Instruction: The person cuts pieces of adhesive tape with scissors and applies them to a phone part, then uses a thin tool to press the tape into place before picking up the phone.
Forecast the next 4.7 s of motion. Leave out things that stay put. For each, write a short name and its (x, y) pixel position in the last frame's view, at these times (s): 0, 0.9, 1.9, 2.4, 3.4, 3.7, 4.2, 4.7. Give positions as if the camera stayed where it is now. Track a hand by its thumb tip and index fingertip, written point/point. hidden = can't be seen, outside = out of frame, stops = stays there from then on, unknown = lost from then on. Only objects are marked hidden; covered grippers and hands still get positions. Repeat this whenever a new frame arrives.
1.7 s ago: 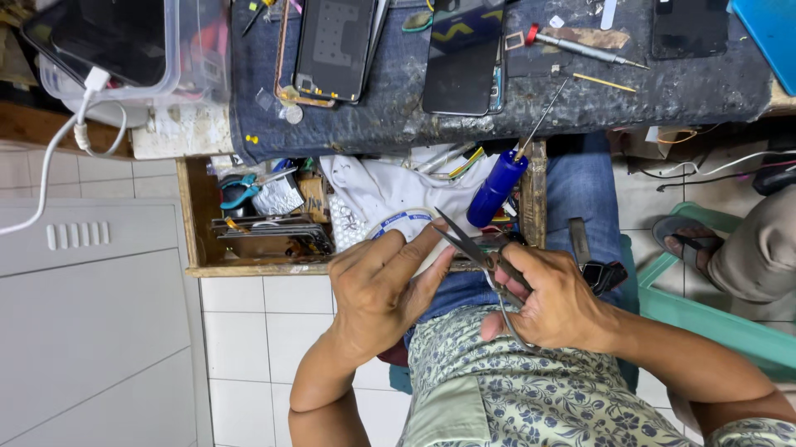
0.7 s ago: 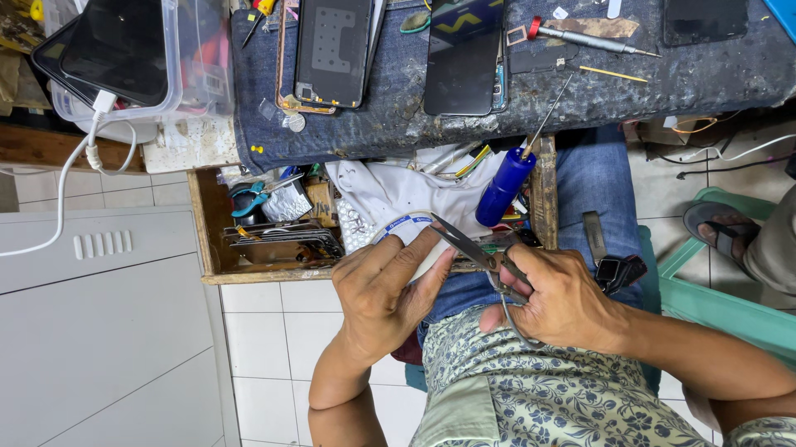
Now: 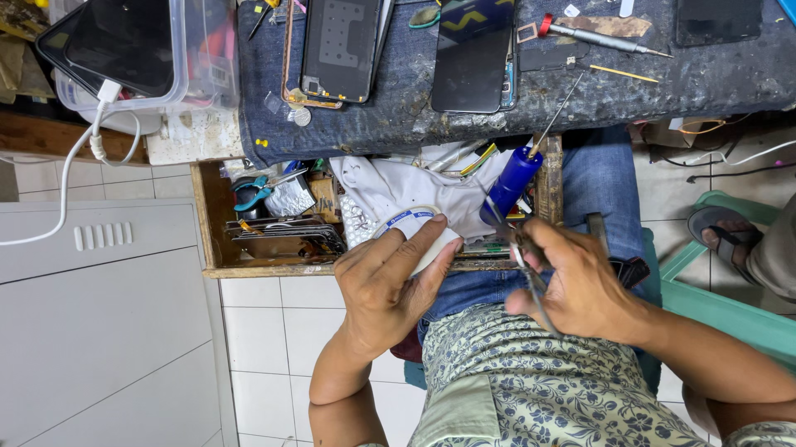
metal scissors: (514, 242) (501, 259) (535, 235) (536, 235) (526, 231) (518, 231) (509, 239) (505, 242)
roll of white tape: (415, 240) (395, 185) (326, 239) (336, 228) (439, 220) (440, 219) (450, 231) (459, 226)
left hand: (453, 246)/(437, 217) (448, 250)/(444, 221) (370, 276)/(369, 270) (378, 266)/(378, 242) (474, 223)/(459, 200) (467, 225)/(455, 202) (471, 232)/(457, 208) (481, 230)/(465, 212)
right hand: (499, 311)/(521, 251) (516, 340)/(516, 259) (545, 302)/(553, 234) (541, 301)/(564, 245) (518, 299)/(532, 240) (509, 301)/(535, 228) (499, 307)/(521, 240) (494, 310)/(520, 240)

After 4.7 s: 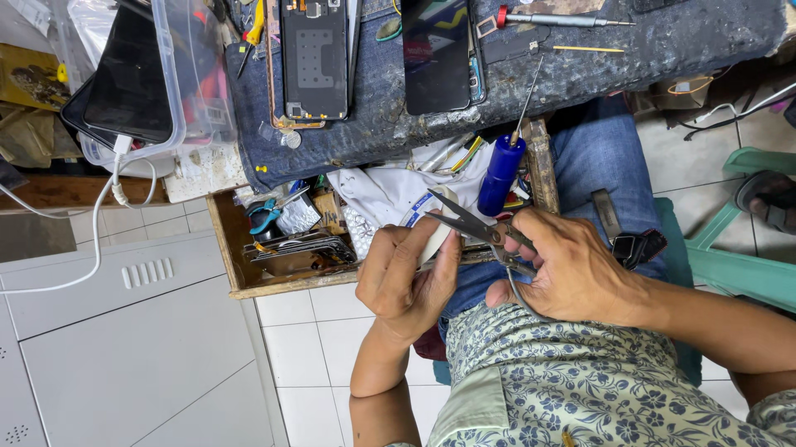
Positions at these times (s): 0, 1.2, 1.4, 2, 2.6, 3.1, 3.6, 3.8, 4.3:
right hand: (487, 304)/(506, 232) (497, 288)/(512, 239) (497, 287)/(514, 240) (489, 298)/(510, 238) (485, 303)/(503, 237) (507, 280)/(515, 242) (494, 290)/(513, 240) stops

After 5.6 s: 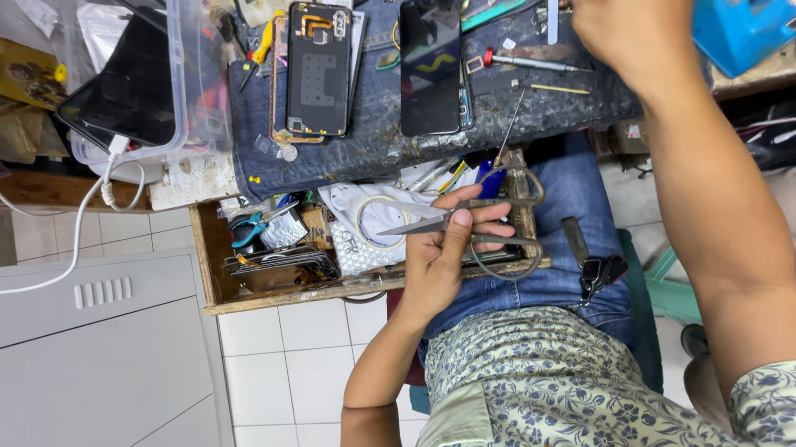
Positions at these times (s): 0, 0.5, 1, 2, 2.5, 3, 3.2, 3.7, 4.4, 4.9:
metal scissors: (458, 221) (453, 219) (457, 210) (455, 206) (453, 204) (354, 228) (331, 237) (341, 216) stops
light blue tweezers: (552, 17) (552, 17) outside (460, 192) (460, 192) (505, 181) (547, 187) (539, 205) (534, 209) (537, 213)
left hand: (462, 211)/(477, 187) (457, 213)/(472, 187) (463, 203)/(478, 178) (468, 204)/(474, 185) (470, 200)/(476, 173) (368, 220)/(365, 196) (330, 242)/(322, 221) (345, 223)/(338, 205) (508, 246)/(501, 227) (431, 277)/(430, 255)

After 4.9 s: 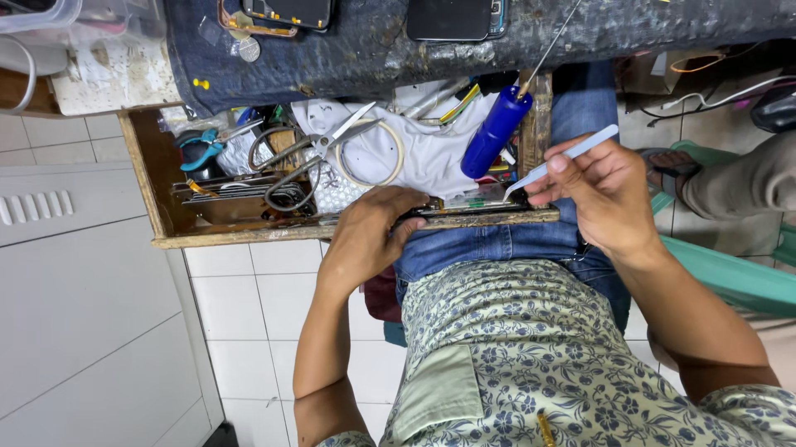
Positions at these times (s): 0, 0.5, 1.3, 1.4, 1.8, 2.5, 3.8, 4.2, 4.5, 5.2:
light blue tweezers: (561, 158) (567, 177) (531, 151) (529, 151) (524, 151) (522, 148) (514, 161) stops
black phone frame: (463, 209) (458, 205) (464, 197) (464, 198) (464, 195) (465, 191) (458, 185) (459, 184) stops
left hand: (422, 225)/(423, 199) (423, 217)/(421, 196) (429, 211)/(443, 183) (430, 214)/(449, 188) (434, 211)/(450, 188) (434, 205)/(451, 185) (438, 204)/(449, 190) (438, 205)/(451, 188) (438, 206)/(457, 185) (438, 208)/(458, 184)
right hand: (557, 161)/(548, 156) (569, 176)/(558, 172) (525, 150)/(521, 145) (524, 150)/(519, 145) (515, 151)/(513, 146) (510, 149)/(512, 143) (503, 162)/(506, 156) stops

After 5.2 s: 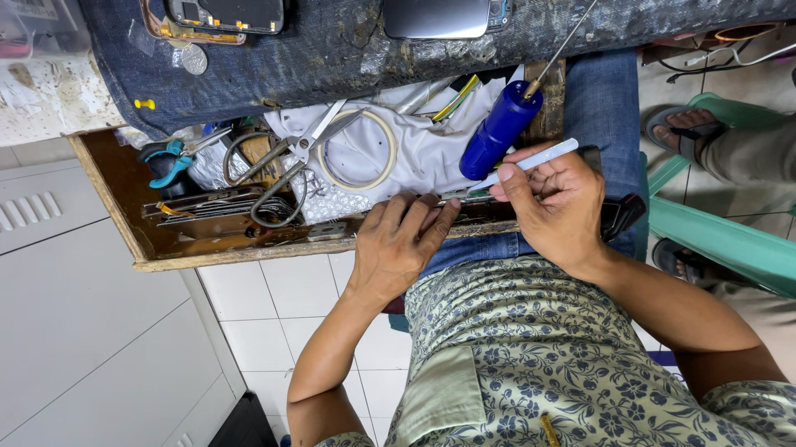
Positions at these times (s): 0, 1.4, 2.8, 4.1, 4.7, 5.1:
light blue tweezers: (520, 165) (574, 153) (511, 187) (513, 187) (513, 176) (512, 169)
right hand: (505, 169)/(510, 159) (563, 152)/(561, 145) (488, 196)/(502, 187) (490, 199)/(505, 188) (484, 191)/(496, 175) (481, 187)/(491, 173)

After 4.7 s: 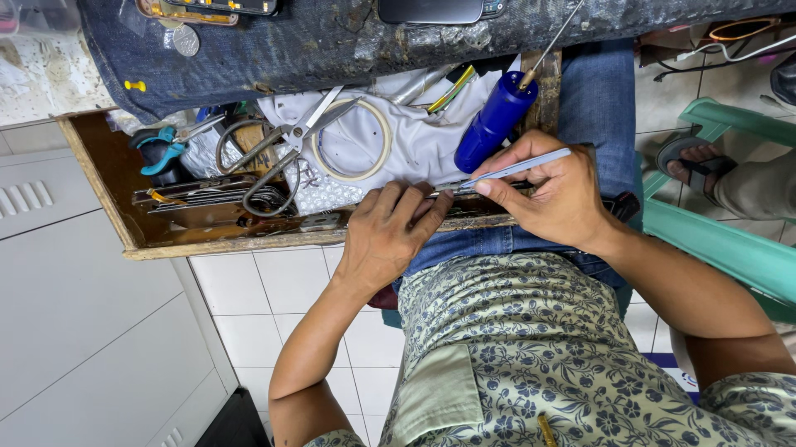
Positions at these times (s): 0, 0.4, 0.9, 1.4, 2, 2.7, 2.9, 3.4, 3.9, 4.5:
light blue tweezers: (510, 169) (509, 161) (512, 157) (511, 159) (509, 160) (481, 189) (483, 188) (488, 220) (505, 211) (475, 187)
black phone frame: (459, 191) (459, 191) (460, 193) (459, 193) (458, 191) (451, 201) (452, 202) (421, 202) (439, 205) (433, 207)
left hand: (431, 210)/(450, 189) (430, 208)/(450, 190) (431, 208)/(449, 189) (430, 209)/(450, 190) (430, 208)/(452, 190) (432, 209)/(435, 191) (428, 219)/(437, 198) (443, 237)/(361, 145) (468, 255)/(391, 145) (459, 252)/(385, 134)
right hand: (481, 183)/(493, 167) (478, 179)/(488, 165) (480, 175)/(493, 162) (479, 176)/(492, 162) (477, 178)/(489, 162) (472, 219)/(464, 193) (472, 214)/(467, 192) (450, 264)/(450, 217) (474, 233)/(468, 213) (500, 219)/(463, 202)

